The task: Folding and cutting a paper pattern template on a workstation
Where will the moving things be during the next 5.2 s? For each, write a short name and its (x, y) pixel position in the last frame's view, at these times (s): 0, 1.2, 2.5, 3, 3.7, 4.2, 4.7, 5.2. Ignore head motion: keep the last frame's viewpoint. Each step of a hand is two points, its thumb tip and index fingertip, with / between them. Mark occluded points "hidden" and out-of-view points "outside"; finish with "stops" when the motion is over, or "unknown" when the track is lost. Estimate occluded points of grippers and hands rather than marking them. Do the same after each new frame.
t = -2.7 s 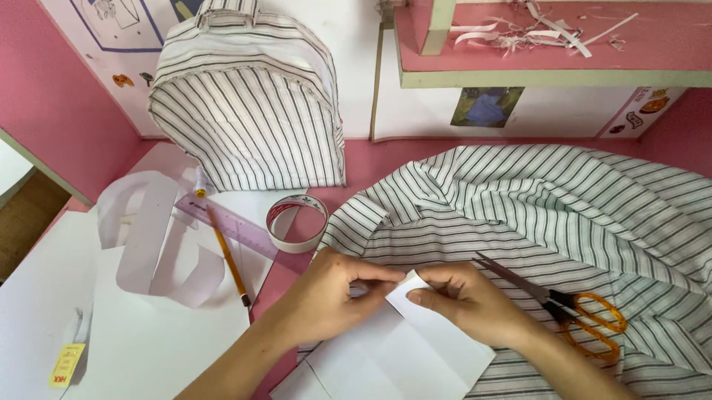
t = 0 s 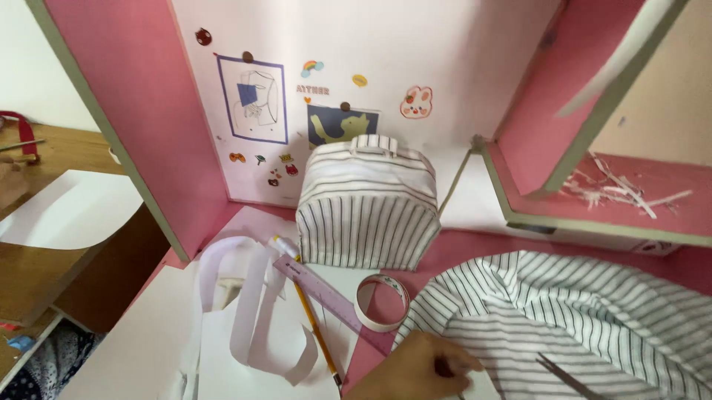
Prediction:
white folded paper template: (481, 388) outside outside outside outside outside outside outside
left hand: (464, 382)/(482, 370) (502, 383)/(498, 377) (491, 382)/(491, 370) (463, 363)/(467, 352) (470, 364)/(470, 353) (477, 349)/(481, 342) (485, 363)/(491, 355) (500, 387)/(503, 386)

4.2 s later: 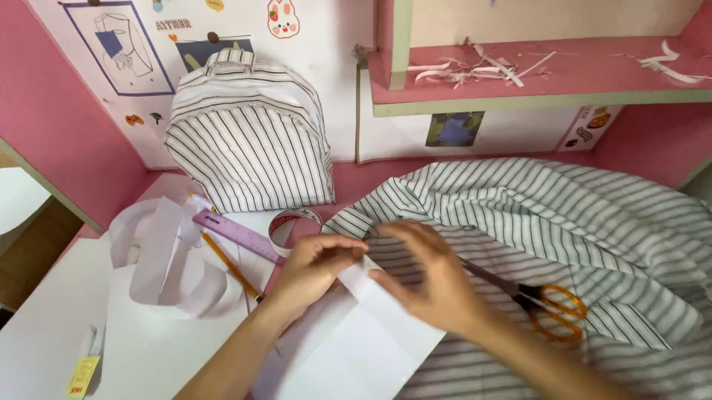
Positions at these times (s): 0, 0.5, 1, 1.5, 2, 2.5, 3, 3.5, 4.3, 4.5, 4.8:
white folded paper template: (350, 339) (366, 343) (370, 345) (372, 349) (375, 353) (376, 351) (392, 354) (381, 342) (403, 353) stops
white tape backing strips: hidden hidden hidden hidden hidden (325, 251) (296, 257) hidden hidden hidden hidden
left hand: (363, 252)/(371, 247) (365, 261)/(369, 252) (375, 278)/(379, 277) (376, 285)/(375, 295) (373, 287)/(377, 293) (309, 236)/(312, 242) (300, 240)/(304, 248) (371, 277)/(373, 278) (382, 295)/(389, 303) (387, 287)/(385, 288) (380, 294)/(395, 294)
right hand: (371, 274)/(376, 231) (383, 289)/(373, 282) (386, 292)/(374, 286) (386, 297)/(377, 293) (386, 297)/(377, 294) (389, 298)/(373, 290) (400, 314)/(387, 295) (406, 294)/(395, 272) (396, 307)/(383, 282) (397, 302)/(388, 274) (394, 301)/(382, 263)

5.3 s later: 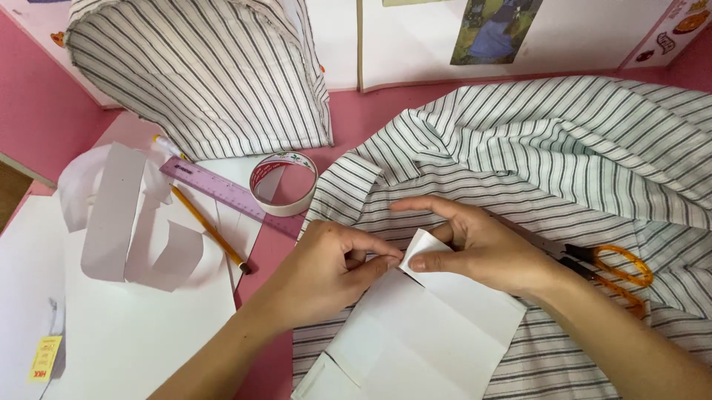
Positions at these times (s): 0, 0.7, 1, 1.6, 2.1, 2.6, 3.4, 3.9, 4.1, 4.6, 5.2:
white folded paper template: (417, 333) (417, 335) (418, 335) (417, 337) (415, 332) (417, 334) (399, 329) (384, 312) (384, 312) (378, 327) (374, 317)
white tape backing strips: hidden hidden hidden (394, 245) (292, 235) hidden hidden hidden hidden hidden hidden
left hand: (394, 262)/(407, 269) (387, 261)/(403, 275) (393, 268)/(416, 270) (382, 252)/(385, 253) (318, 197)/(302, 223) (399, 226)/(395, 238) (385, 222)/(388, 228) (383, 236)/(390, 230) (388, 242)/(396, 236) (385, 250)/(364, 274) (387, 243)/(385, 247)
right hand: (408, 265)/(388, 210) (408, 266)/(388, 210) (409, 264)/(390, 211) (407, 267)/(386, 214) (408, 261)/(388, 222) (405, 267)/(384, 209) (411, 277)/(384, 216) (414, 245)/(403, 194) (412, 244)/(406, 189) (407, 254)/(405, 171) (413, 246)/(411, 176)

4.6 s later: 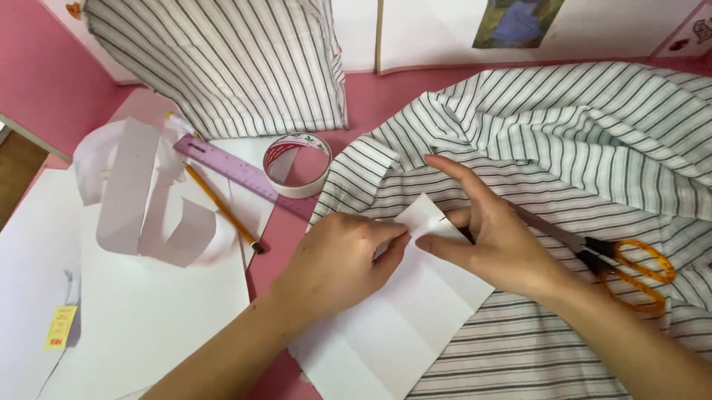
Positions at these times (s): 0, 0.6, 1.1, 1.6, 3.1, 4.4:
white folded paper template: (389, 313) (385, 303) (408, 290) (400, 305) (379, 302) (387, 314)
left hand: (399, 237)/(377, 260) (403, 229)/(400, 233) (422, 245)/(411, 228) (405, 242)/(398, 271) (310, 148)/(291, 181) (392, 257)/(374, 245)
right hand: (422, 241)/(423, 156) (428, 234)/(428, 163) (447, 235)/(419, 198) (441, 248)/(413, 173) (429, 253)/(407, 219) (421, 248)/(417, 179)

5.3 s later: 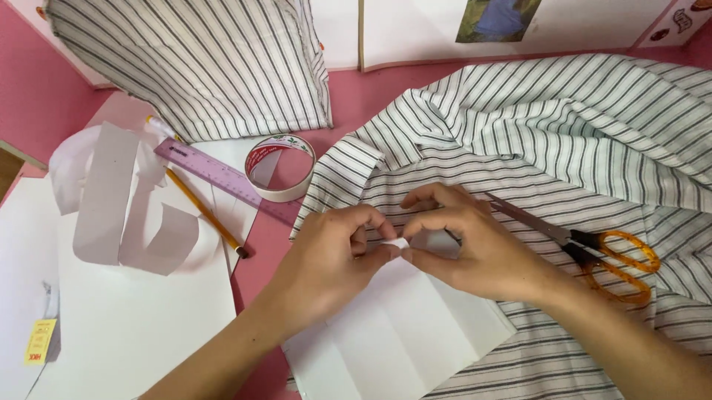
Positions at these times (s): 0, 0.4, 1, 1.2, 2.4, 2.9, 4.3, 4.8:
white folded paper template: (395, 324) (398, 321) (396, 327) (399, 329) (393, 328) (393, 335) (423, 314) (442, 319)
left hand: (398, 252)/(389, 247) (388, 235)/(392, 228) (379, 244)/(380, 252) (379, 247)/(382, 261) (388, 245)/(397, 254) (388, 248)/(394, 262) (390, 253)/(386, 260) (413, 254)/(414, 235)
right hand: (404, 255)/(403, 253) (407, 247)/(401, 237) (401, 258)/(393, 244) (404, 249)/(397, 244) (402, 243)/(398, 251) (407, 259)/(401, 245) (437, 253)/(399, 217) (422, 254)/(413, 255)

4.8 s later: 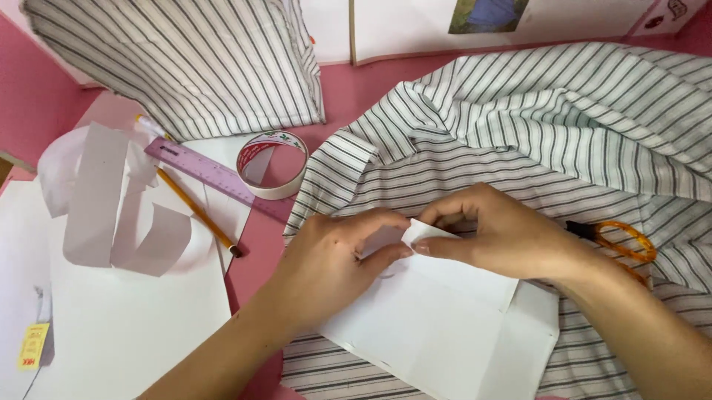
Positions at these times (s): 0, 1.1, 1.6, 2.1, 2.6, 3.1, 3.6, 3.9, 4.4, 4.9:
white folded paper template: (436, 313) (445, 310) (448, 312) (446, 313) (445, 313) (446, 313) (438, 323) (438, 309) (426, 315) (407, 249)
white tape backing strips: hidden hidden (366, 264) (363, 258) (362, 258) (362, 259) (390, 234) (409, 216) (450, 179) outside
left hand: (407, 249)/(407, 229) (409, 242)/(401, 241) (406, 243)/(416, 230) (405, 242)/(413, 235) (406, 245)/(412, 234) (405, 244)/(410, 236) (395, 245)/(409, 242) (392, 250)/(392, 245) (422, 169)/(438, 162) outside
right hand: (415, 248)/(407, 250) (416, 244)/(406, 249) (413, 246)/(405, 249) (418, 247)/(407, 250) (418, 247)/(404, 253) (418, 248)/(407, 252) (416, 259)/(405, 262) (417, 244)/(410, 250) (413, 252)/(411, 235) (443, 258)/(434, 252)

